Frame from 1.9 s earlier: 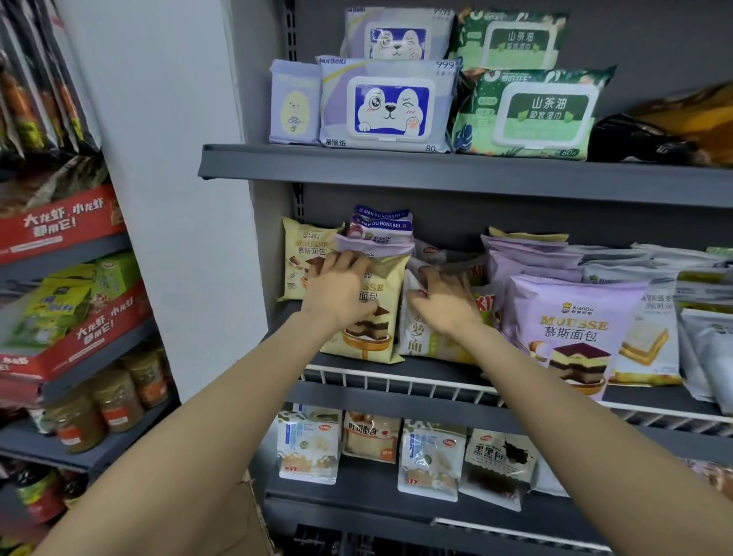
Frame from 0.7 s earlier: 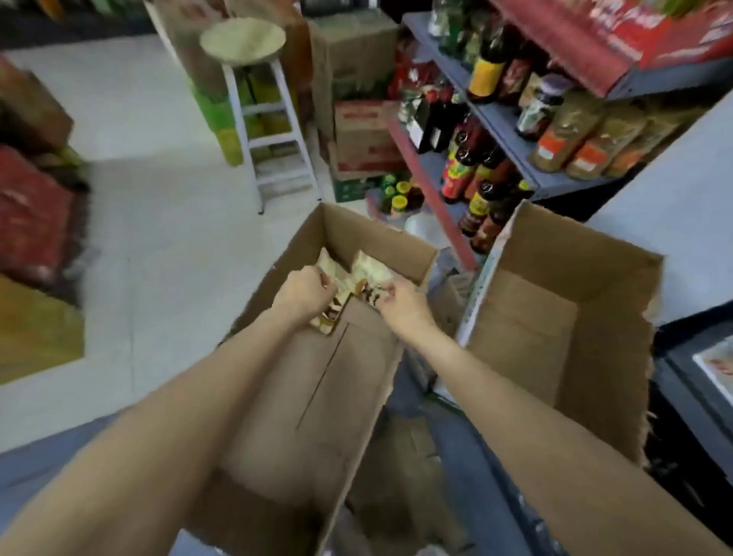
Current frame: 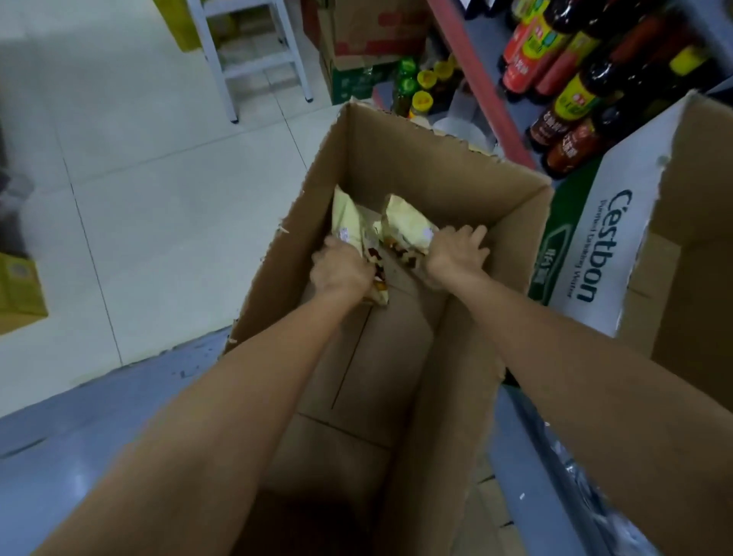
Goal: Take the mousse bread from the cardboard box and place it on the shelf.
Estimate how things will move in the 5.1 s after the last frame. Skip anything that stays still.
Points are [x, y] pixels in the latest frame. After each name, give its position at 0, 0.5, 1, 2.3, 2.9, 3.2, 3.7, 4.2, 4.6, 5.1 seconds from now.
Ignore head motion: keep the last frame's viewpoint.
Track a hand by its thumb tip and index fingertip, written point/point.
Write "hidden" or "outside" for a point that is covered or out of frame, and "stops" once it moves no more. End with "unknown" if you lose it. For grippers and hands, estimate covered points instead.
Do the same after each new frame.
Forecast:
yellow mousse bread packet: [356, 244] [428, 185] hidden hidden hidden hidden hidden hidden hidden hidden
yellow mousse bread packet: [409, 233] [527, 221] hidden hidden hidden hidden hidden hidden hidden hidden
left hand: [369, 262]/[333, 245] [443, 230]/[393, 211] unknown
right hand: [429, 253]/[449, 234] [533, 264]/[535, 234] unknown

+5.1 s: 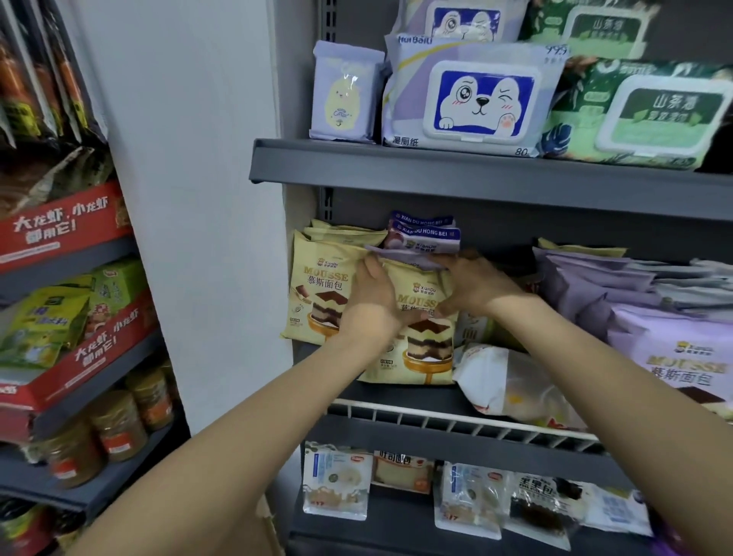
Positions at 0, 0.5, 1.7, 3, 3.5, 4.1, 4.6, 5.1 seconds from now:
white and yellow pineapple bread packet: [518, 387] [518, 387] [520, 385] [493, 333] [495, 335] [496, 336] stops
purple mousse bread packet: [678, 361] [678, 361] [678, 361] [678, 361] [678, 361] [678, 361] [685, 387] [691, 377]
left hand: [426, 309]/[368, 251] [404, 333]/[408, 250] [432, 339]/[455, 274] [423, 357]/[449, 263] [461, 350]/[475, 253] [467, 329]/[487, 275] [656, 395]/[621, 352] [713, 412]/[661, 378]
right hand: [432, 312]/[427, 252] [432, 258]/[430, 266] [476, 408]/[487, 340] [469, 370]/[469, 281] [476, 370]/[489, 282] [496, 354]/[500, 274] [639, 302]/[640, 278] [697, 383]/[678, 317]

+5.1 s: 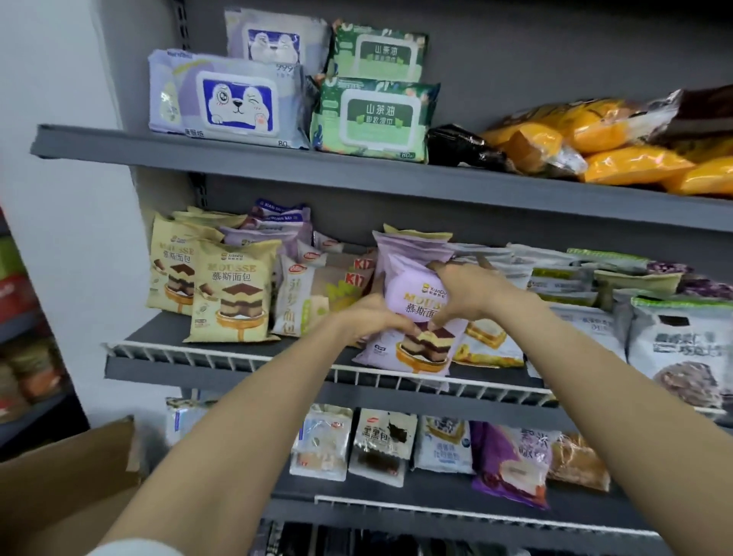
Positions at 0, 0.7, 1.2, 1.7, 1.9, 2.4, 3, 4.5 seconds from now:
white sandwich toast packet: [490, 327] [490, 327] [490, 327] [487, 316] [496, 317] [488, 305] [488, 305] [505, 310]
white sandwich toast packet: [584, 338] [584, 338] [584, 338] [584, 338] [584, 338] [584, 338] [584, 338] [569, 351]
left hand: [425, 342]/[416, 325] [397, 320]/[388, 274] [398, 321]/[410, 244] [430, 344]/[427, 252] [475, 337]/[495, 272] [484, 293]/[473, 280] [481, 333]/[486, 254] [574, 349]/[530, 317]
right hand: [426, 323]/[429, 277] [403, 331]/[408, 277] [404, 320]/[435, 240] [420, 335]/[462, 261] [499, 317]/[516, 266] [500, 302]/[508, 257] [512, 250]/[513, 246] [585, 382]/[562, 294]

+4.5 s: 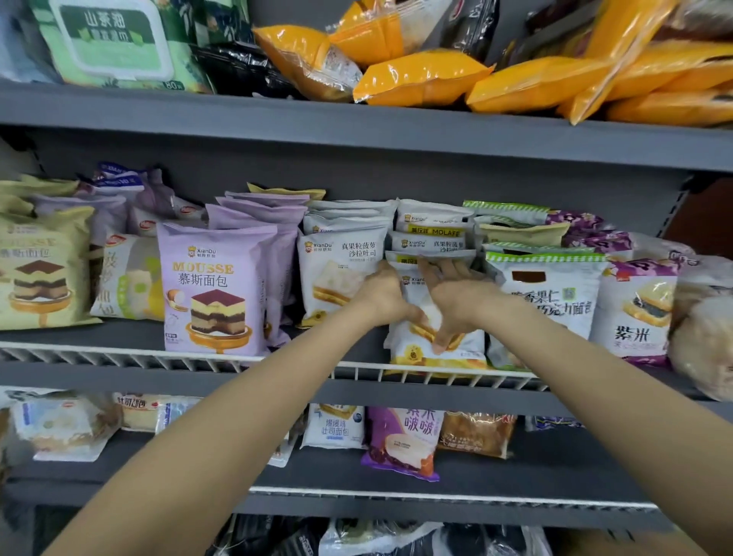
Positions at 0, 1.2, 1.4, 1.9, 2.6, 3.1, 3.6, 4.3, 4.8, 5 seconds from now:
white sandwich toast packet: [436, 318] [433, 279] [432, 278] [428, 282] [430, 282] stops
left hand: [425, 316]/[391, 282] [412, 306]/[400, 222] [411, 309]/[406, 224] [348, 312]/[370, 218] [382, 308]/[408, 227] [413, 312]/[413, 223] [424, 307]/[416, 220] [423, 304]/[414, 215] [422, 297]/[420, 217] [446, 287]/[446, 235]
right hand: [434, 353]/[423, 253] [422, 288]/[438, 213] [427, 287]/[439, 226] [433, 277]/[414, 215] [420, 279]/[436, 211] [451, 213]/[460, 212] [437, 205]/[433, 203] [415, 212]/[420, 223] [460, 204]/[445, 190] [511, 244]/[501, 214]

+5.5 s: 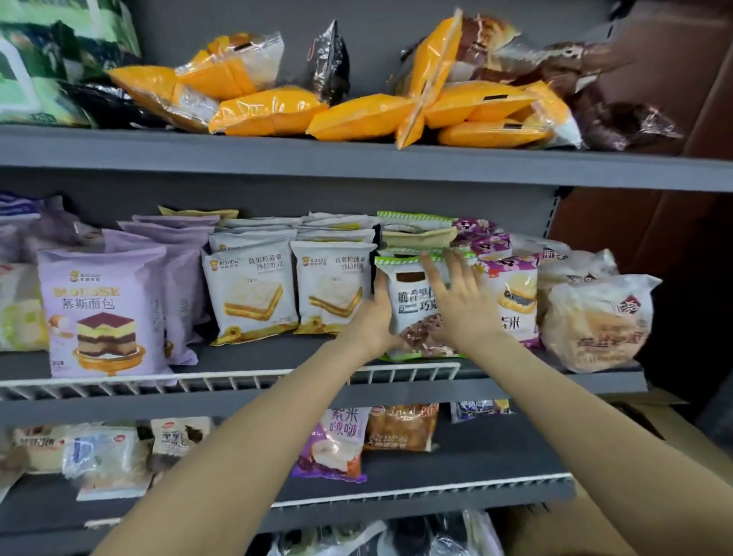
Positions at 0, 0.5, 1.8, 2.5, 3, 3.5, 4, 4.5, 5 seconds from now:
green-edged chocolate nut bread packet: [418, 307] [422, 299] [406, 297] stops
purple rice bread packet: [512, 300] [512, 300] [515, 306] [496, 297] [492, 294] [493, 294] [491, 293] [493, 295] [484, 288]
left hand: [411, 343]/[377, 261] [403, 327]/[398, 247] [508, 288]/[504, 238] [506, 316]/[489, 247] [505, 313]/[491, 243] [498, 313]/[498, 239] [501, 310]/[496, 242] [504, 310]/[501, 236] [601, 267]/[597, 255]
right hand: [429, 338]/[429, 253] [428, 348]/[428, 264] [512, 253]/[502, 229] [522, 299]/[501, 240] [517, 274]/[496, 241] [472, 218]/[476, 228] [476, 224]/[471, 220] [514, 217]/[502, 221] [638, 320]/[602, 272]

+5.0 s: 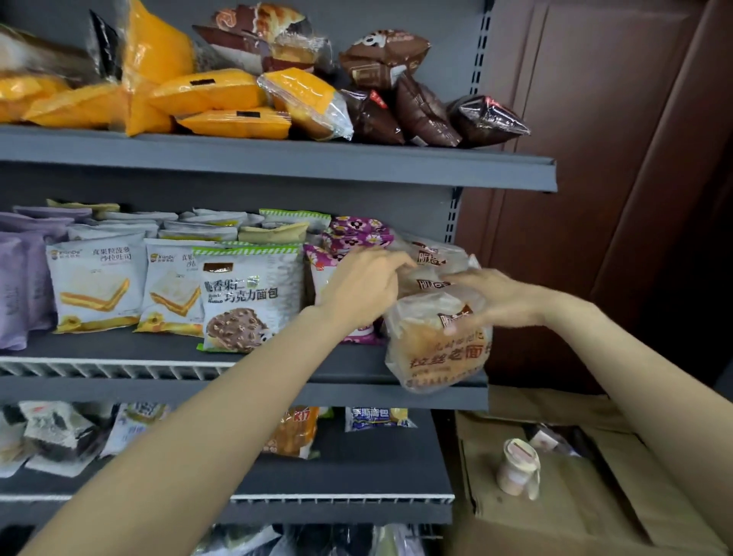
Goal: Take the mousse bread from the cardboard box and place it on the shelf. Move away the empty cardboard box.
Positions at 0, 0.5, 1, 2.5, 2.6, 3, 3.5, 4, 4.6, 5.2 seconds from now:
left hand: [396, 269]/[415, 257] [405, 342]/[405, 262] [438, 350]/[427, 276] outside unknown
right hand: [447, 330]/[434, 277] [428, 344]/[446, 288] [433, 276]/[433, 255] outside outside unknown

